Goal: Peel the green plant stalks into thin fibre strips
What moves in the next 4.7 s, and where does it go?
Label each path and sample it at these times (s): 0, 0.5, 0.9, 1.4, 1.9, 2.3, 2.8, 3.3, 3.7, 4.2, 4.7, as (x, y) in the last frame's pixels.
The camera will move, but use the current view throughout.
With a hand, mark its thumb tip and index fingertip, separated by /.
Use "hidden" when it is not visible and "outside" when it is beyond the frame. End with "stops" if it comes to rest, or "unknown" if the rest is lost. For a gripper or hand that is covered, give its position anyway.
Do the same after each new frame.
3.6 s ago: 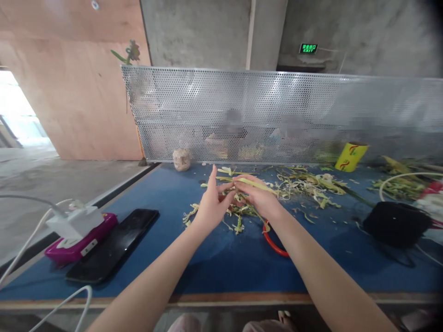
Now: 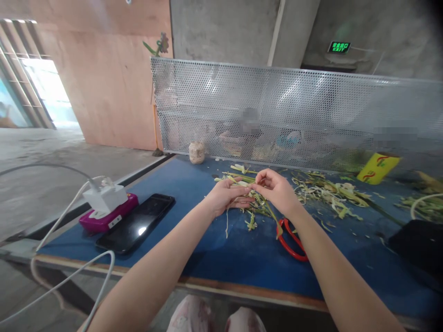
split green plant stalk: (250, 188) (249, 182) (248, 183) (240, 184) (240, 184) (239, 184) (247, 182) (249, 181) (246, 187) stops
left hand: (252, 191)/(246, 180) (246, 177)/(237, 169) (248, 184)/(242, 172) (241, 176)/(231, 165) (243, 178)/(231, 166) (240, 176)/(225, 165) (252, 186)/(235, 161) (257, 195)/(229, 159) (260, 204)/(230, 169) (260, 201)/(227, 173) (264, 204)/(246, 175)
right hand: (252, 186)/(258, 183) (257, 183)/(255, 181) (256, 181)/(254, 178) (241, 194)/(243, 198) (235, 198)/(241, 210) (235, 202)/(238, 218) (257, 173)/(252, 189) (256, 177)/(259, 175) (249, 193)/(253, 193) (249, 190)/(248, 187) (252, 184)/(250, 185)

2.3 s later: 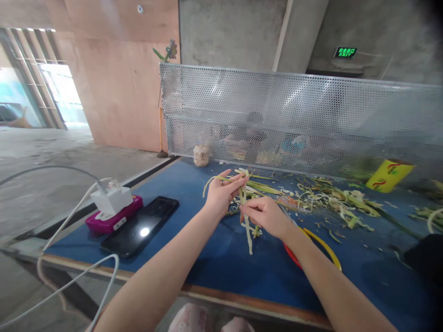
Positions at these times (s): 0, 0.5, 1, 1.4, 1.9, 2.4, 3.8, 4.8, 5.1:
split green plant stalk: (244, 189) (252, 187) (254, 187) (252, 193) (253, 194) (254, 192) (252, 187) (259, 186) (258, 189)
left hand: (245, 181)/(230, 169) (257, 192)/(241, 166) (263, 201)/(234, 163) (265, 211)/(235, 173) (265, 207)/(231, 177) (270, 211)/(251, 179) (247, 177)/(226, 168) (255, 188)/(234, 165) (258, 191)/(238, 161)
right hand: (240, 208)/(243, 225) (263, 178)/(257, 195) (262, 182)/(265, 181) (254, 198)/(258, 199) (254, 195)/(253, 193) (258, 189)/(256, 191) (255, 194)/(257, 201) (263, 188)/(269, 198) (260, 192)/(265, 203)

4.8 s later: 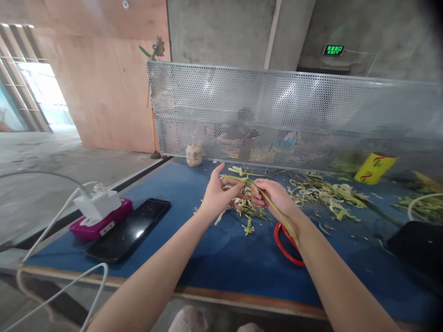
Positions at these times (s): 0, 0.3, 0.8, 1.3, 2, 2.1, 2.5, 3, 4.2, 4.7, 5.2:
split green plant stalk: (250, 184) (249, 187) (242, 189) (248, 192) (255, 186) (256, 187) (254, 187) (252, 192) (245, 185) (239, 190) (241, 188)
left hand: (246, 186)/(225, 164) (248, 189)/(228, 160) (235, 189)/(225, 155) (242, 198)/(242, 161) (251, 194)/(235, 161) (253, 194)/(234, 161) (252, 195)/(230, 162) (251, 199)/(222, 156) (247, 186)/(218, 164) (243, 187)/(222, 158) (244, 189)/(225, 158)
right hand: (253, 186)/(259, 195) (250, 190)/(256, 200) (246, 198)/(252, 208) (250, 183)/(247, 189) (265, 171)/(262, 178) (263, 172)/(260, 179) (261, 174)/(260, 180) (253, 182)/(249, 186) (247, 186)/(245, 177) (242, 192)/(238, 174) (243, 195)/(238, 173)

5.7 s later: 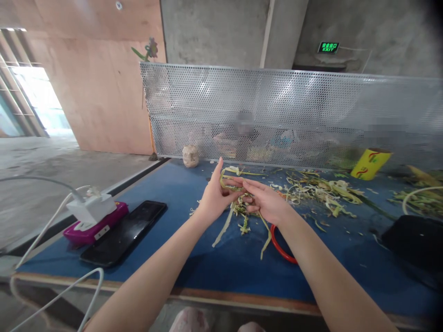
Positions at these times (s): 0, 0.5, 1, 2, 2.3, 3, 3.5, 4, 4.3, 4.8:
split green plant stalk: (241, 192) (236, 186) (237, 186) (235, 188) (236, 189) (241, 186) (243, 185) (243, 184) (246, 190) (231, 185)
left hand: (242, 193)/(220, 160) (235, 183)/(212, 166) (235, 181)/(203, 157) (236, 186)/(214, 157) (232, 184)/(208, 156) (243, 190)/(212, 156) (241, 187)/(207, 159) (243, 187)/(211, 164) (248, 194)/(211, 172) (229, 180)/(195, 166)
right hand: (242, 183)/(234, 179) (240, 184)/(233, 178) (245, 179)/(237, 177) (235, 188)/(239, 191) (237, 185)/(240, 188) (243, 182)/(245, 181) (253, 173)/(247, 175) (244, 180)/(240, 178) (242, 181)/(243, 175) (233, 194)/(238, 181)

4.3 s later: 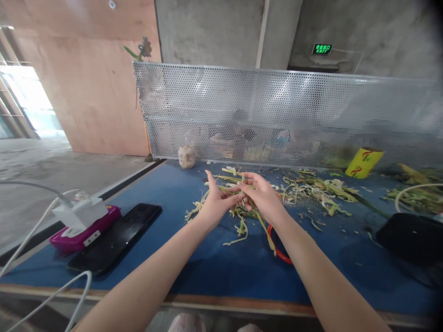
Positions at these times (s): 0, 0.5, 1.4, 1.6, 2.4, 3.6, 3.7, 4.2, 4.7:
split green plant stalk: (243, 191) (227, 186) (226, 185) (224, 187) (226, 189) (236, 190) (236, 190) (226, 195) (231, 198)
left hand: (244, 196)/(208, 174) (225, 182)/(191, 167) (223, 183)/(188, 159) (223, 182)/(188, 160) (225, 184)/(201, 168) (235, 189)/(205, 161) (235, 189)/(206, 161) (221, 187)/(195, 164) (228, 197)/(198, 172)
right hand: (239, 182)/(240, 176) (229, 196)/(235, 183) (228, 200)/(230, 183) (232, 197)/(227, 181) (232, 201)/(223, 199) (236, 185)/(235, 193) (236, 185)/(235, 194) (231, 207)/(233, 213) (231, 195)/(238, 226)

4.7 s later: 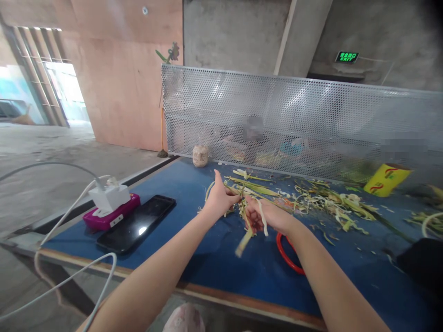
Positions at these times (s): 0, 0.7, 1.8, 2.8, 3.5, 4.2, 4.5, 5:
split green plant stalk: (244, 198) (244, 196) (246, 195) (243, 191) (252, 191) (252, 194) (250, 189) (253, 189)
left hand: (241, 197)/(213, 170) (247, 207)/(222, 172) (245, 197)/(219, 165) (242, 192)/(217, 166) (247, 201)/(230, 168) (243, 189)/(225, 166) (237, 183)/(220, 164) (243, 190)/(227, 169)
right hand: (245, 195)/(250, 226) (255, 197)/(242, 197) (251, 198)/(245, 179) (250, 195)/(241, 191) (254, 194)/(244, 194) (257, 199)/(252, 201) (254, 200)/(250, 202) (262, 186)/(265, 182)

